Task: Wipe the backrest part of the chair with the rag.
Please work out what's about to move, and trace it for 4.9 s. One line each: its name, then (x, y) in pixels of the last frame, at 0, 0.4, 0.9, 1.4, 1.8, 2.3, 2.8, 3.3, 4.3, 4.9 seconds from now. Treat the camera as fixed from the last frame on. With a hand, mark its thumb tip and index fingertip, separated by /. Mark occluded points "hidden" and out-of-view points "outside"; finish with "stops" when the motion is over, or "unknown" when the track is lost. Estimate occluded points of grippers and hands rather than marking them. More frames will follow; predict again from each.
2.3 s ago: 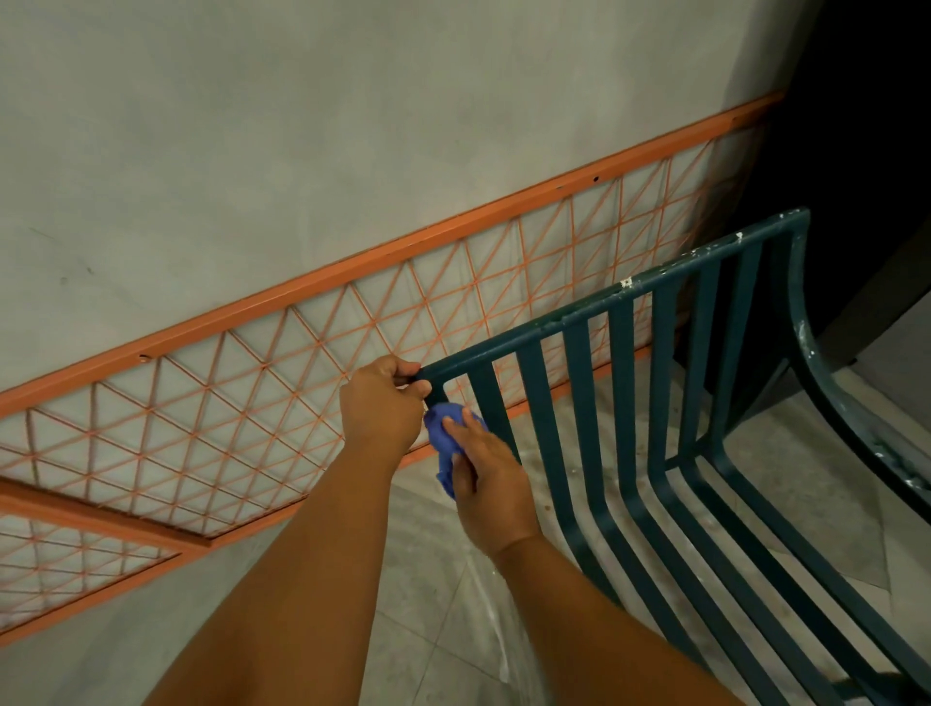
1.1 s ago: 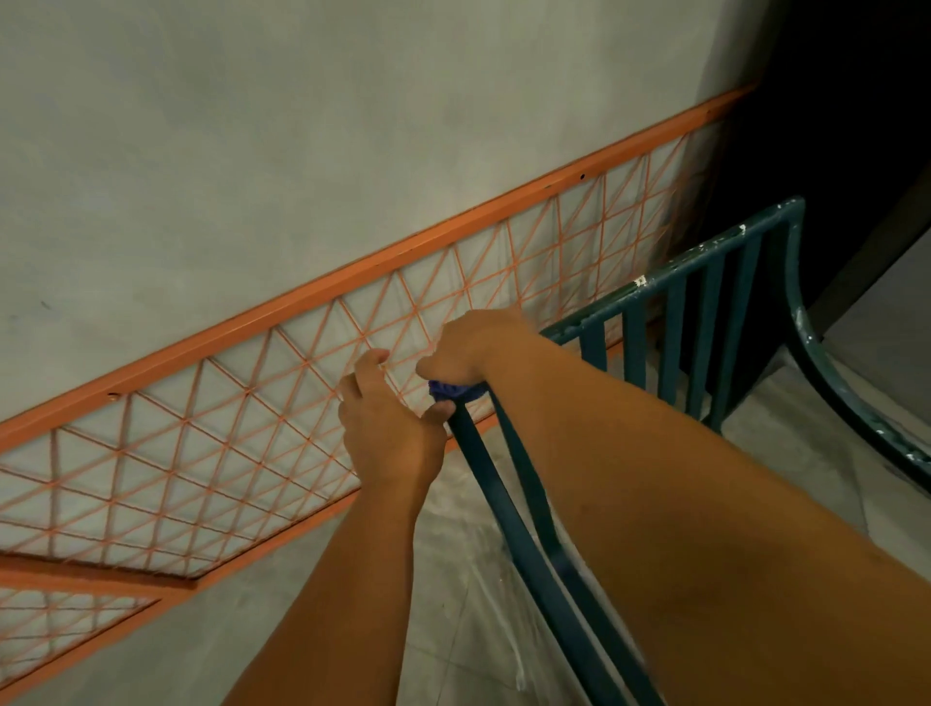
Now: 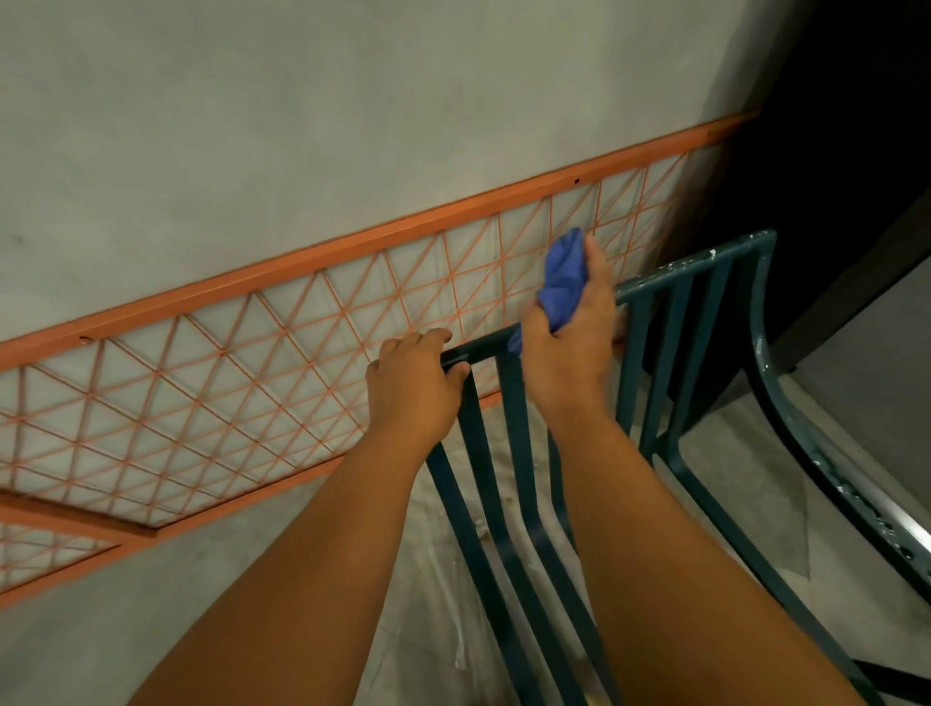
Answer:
blue rag: (561, 280) (478, 331) (522, 306) (531, 309) (522, 314) (576, 396) (565, 364) (573, 297) (601, 283) (570, 290)
left hand: (463, 357)/(446, 330) (465, 350)/(455, 341) (460, 349)/(450, 334) (456, 349)/(452, 336) (457, 351)/(453, 340) (460, 351)/(452, 335) (495, 337)/(503, 321) (529, 314)/(526, 312) (529, 311)/(531, 315) (534, 309)/(534, 314)
right hand: (534, 296)/(591, 237) (503, 354)/(478, 315) (541, 328)/(521, 299) (514, 344)/(487, 308) (503, 348)/(479, 307) (598, 390)/(592, 360) (583, 355)/(576, 332) (583, 329)/(565, 276) (579, 309)/(577, 261) (570, 277)/(584, 294)

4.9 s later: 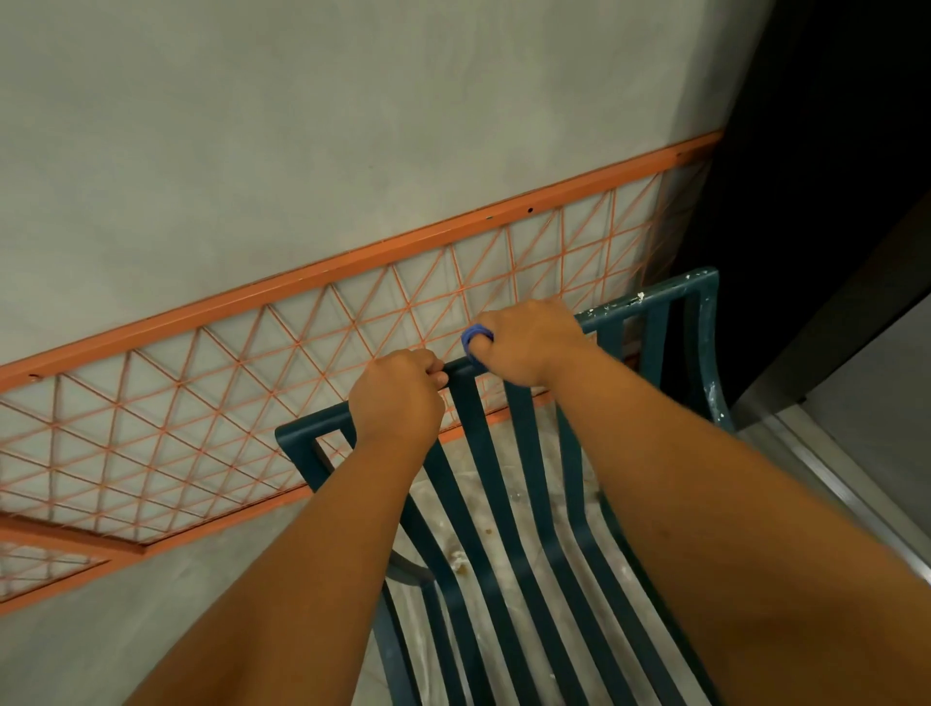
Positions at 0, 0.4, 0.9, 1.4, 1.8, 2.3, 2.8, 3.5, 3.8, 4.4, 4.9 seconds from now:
blue rag: (477, 339) (463, 354) (461, 357) (476, 362) (486, 357) (516, 369) (558, 375) (559, 398) (578, 378) (578, 404) (649, 370)
left hand: (431, 362)/(437, 365) (432, 363)/(439, 367) (422, 367)/(440, 370) (429, 363)/(438, 362) (429, 364)/(438, 365) (430, 366)/(434, 362) (472, 355)/(492, 344) (575, 327)/(567, 338) (538, 299)/(532, 308) (616, 372)/(603, 365) (533, 333)/(534, 307)
right hand: (473, 326)/(497, 342) (457, 352)/(470, 347) (465, 387)/(452, 344) (498, 384)/(477, 341) (493, 377)/(473, 343) (542, 373)/(516, 341) (595, 350)/(591, 339) (619, 359)/(554, 358) (583, 351)/(562, 344) (620, 375)/(593, 367) (685, 341)/(654, 331)

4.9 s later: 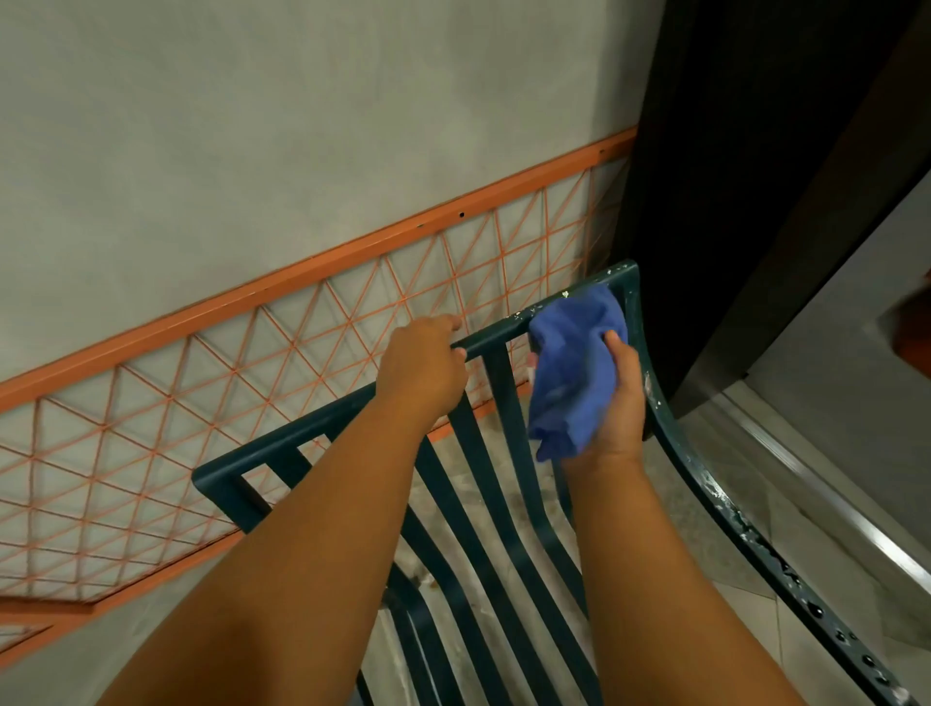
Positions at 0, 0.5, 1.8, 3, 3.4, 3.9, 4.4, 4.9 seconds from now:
blue rag: (573, 370) (510, 334) (541, 328) (505, 360) (505, 350) (537, 310) (598, 305) (579, 325)
left hand: (459, 343)/(461, 316) (456, 349)/(457, 325) (456, 346)/(459, 325) (454, 350)/(462, 334) (457, 350)/(460, 333) (462, 351)/(459, 330) (557, 285)/(552, 242) (539, 293)/(537, 246)
right hand: (603, 339)/(575, 330) (498, 327)/(495, 304) (534, 298)/(537, 291) (486, 303)/(501, 311) (496, 307)/(506, 306) (526, 340)/(524, 302) (606, 302)/(605, 280) (571, 280)/(569, 274)

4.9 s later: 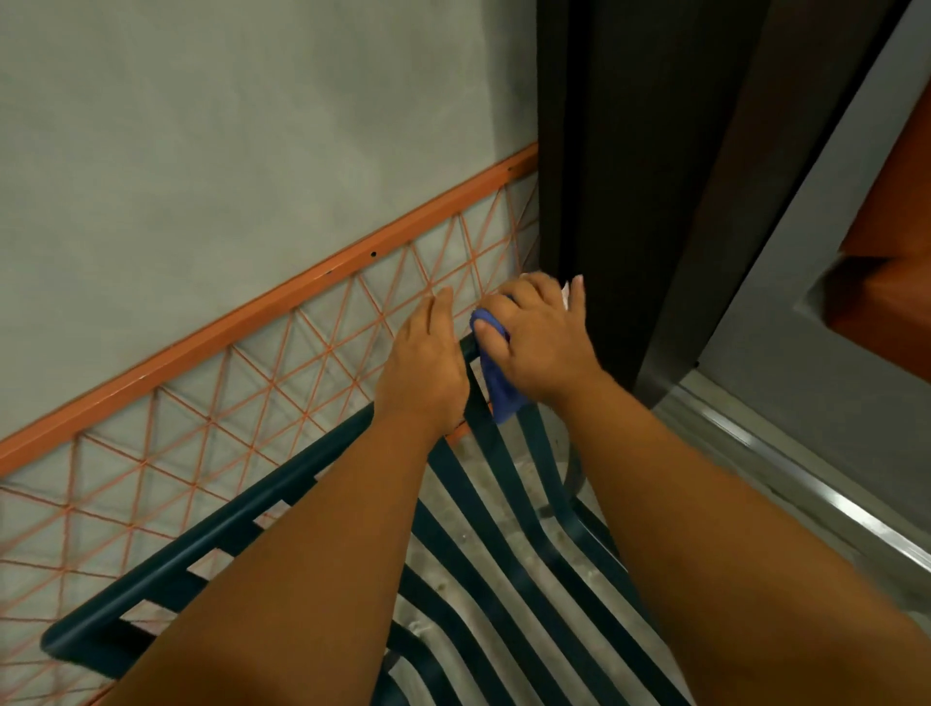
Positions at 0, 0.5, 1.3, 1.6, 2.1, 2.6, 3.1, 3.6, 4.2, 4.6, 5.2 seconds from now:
blue rag: (500, 364) (523, 340) (535, 332) (546, 345) (543, 327) (549, 334) (539, 367) (568, 355) (582, 380) (591, 393) (502, 296)
left hand: (450, 337)/(440, 286) (451, 341)/(443, 275) (454, 338)/(456, 290) (453, 337)/(457, 290) (455, 336)/(457, 289) (455, 336)/(458, 290) (452, 337)/(457, 292) (455, 335)/(467, 326) stops
right hand: (481, 319)/(482, 310) (482, 281)/(511, 301) (553, 271)/(531, 284) (553, 277)/(534, 301) (532, 322)/(564, 292) (557, 279)/(534, 290) (573, 298)/(548, 321) (551, 391)/(588, 330) (571, 426)/(598, 364) (572, 433)/(606, 377) (506, 295)/(498, 291)

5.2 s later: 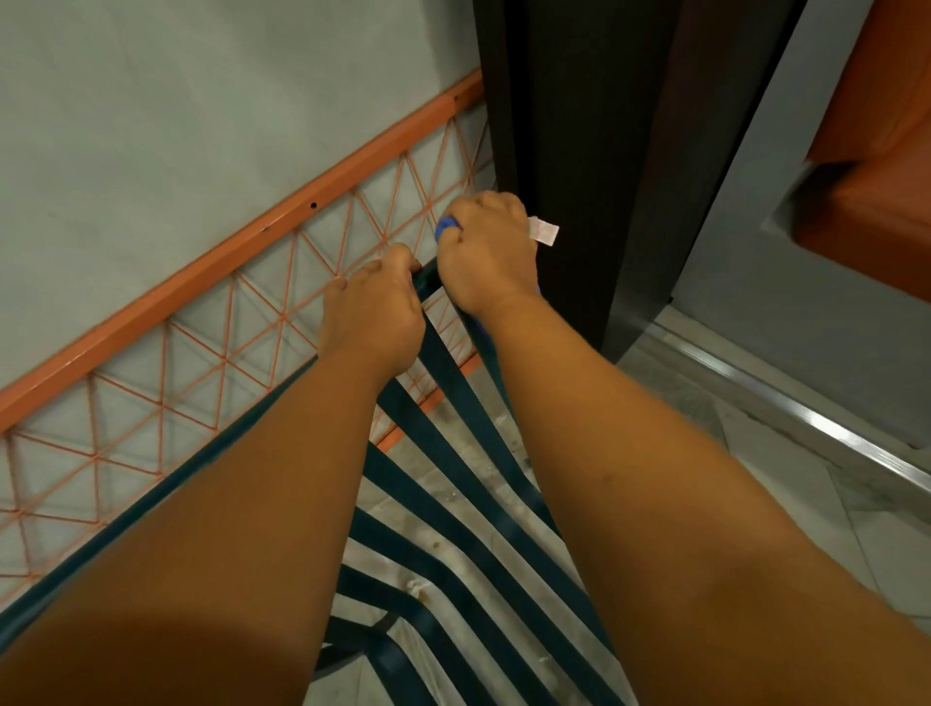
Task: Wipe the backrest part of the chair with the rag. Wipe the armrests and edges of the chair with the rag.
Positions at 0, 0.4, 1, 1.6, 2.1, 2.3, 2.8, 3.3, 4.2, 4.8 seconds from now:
blue rag: (448, 229) (480, 261) (537, 343) (584, 390) (605, 441) (594, 396) (601, 381) (626, 419) (694, 483) (714, 493)
left hand: (404, 275)/(411, 266) (403, 276)/(412, 264) (402, 270)/(410, 266) (407, 274)/(413, 264) (406, 272)/(409, 265) (406, 270)/(409, 265) (537, 382)/(581, 324) (533, 410)/(579, 343) (569, 450)/(612, 382) (569, 452)/(618, 384)
right hand: (451, 226)/(444, 225) (479, 209)/(467, 217) (544, 290)/(533, 294) (586, 392)/(608, 362) (620, 399)/(631, 406) (589, 405)/(607, 360) (589, 404)/(602, 348) (601, 427)/(621, 360) (668, 442)/(673, 451) (669, 483)/(690, 436)

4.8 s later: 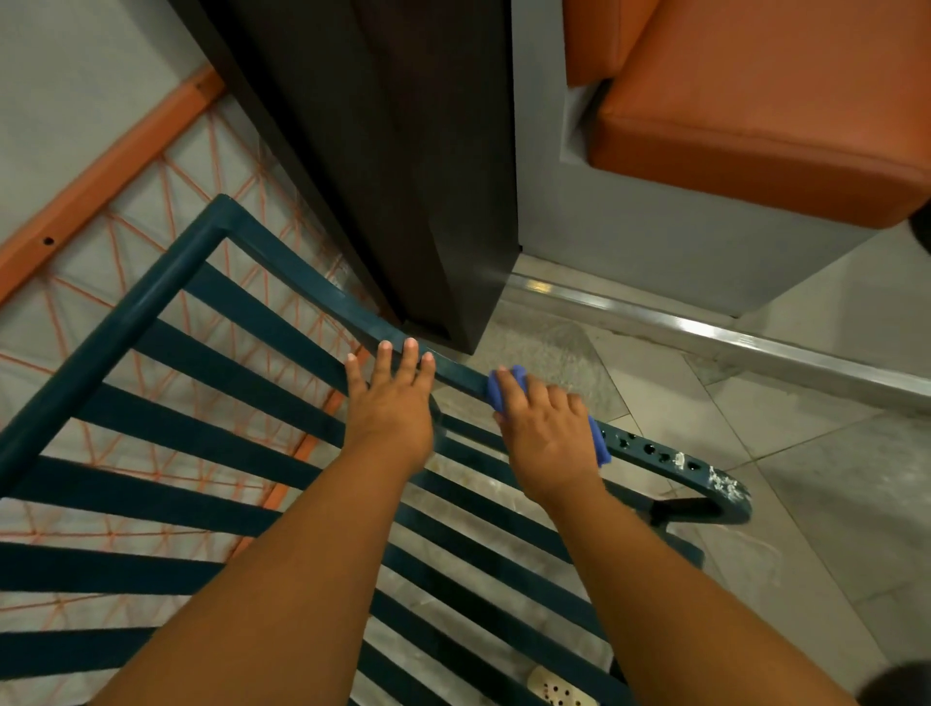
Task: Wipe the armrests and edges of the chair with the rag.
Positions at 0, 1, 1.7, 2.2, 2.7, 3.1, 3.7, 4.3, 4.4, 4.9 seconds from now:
blue rag: (541, 412) (438, 363) (552, 419) (551, 414) (570, 452) (603, 427) (645, 448) (658, 501) (661, 489) (669, 505)
left hand: (402, 421)/(429, 339) (364, 432)/(344, 353) (453, 445)/(477, 370) (447, 447)/(479, 373) (449, 453)/(480, 373) (516, 470)/(551, 388) (517, 466)/(550, 385) (517, 468)/(550, 387) stops
right hand: (502, 417)/(509, 366) (439, 396)/(406, 324) (516, 398)/(535, 388) (538, 440)/(543, 391) (550, 407)/(563, 395) (576, 433)/(583, 404) (604, 439)/(615, 432) (676, 429)/(671, 455) (648, 429)/(652, 447) (678, 427)/(668, 456)

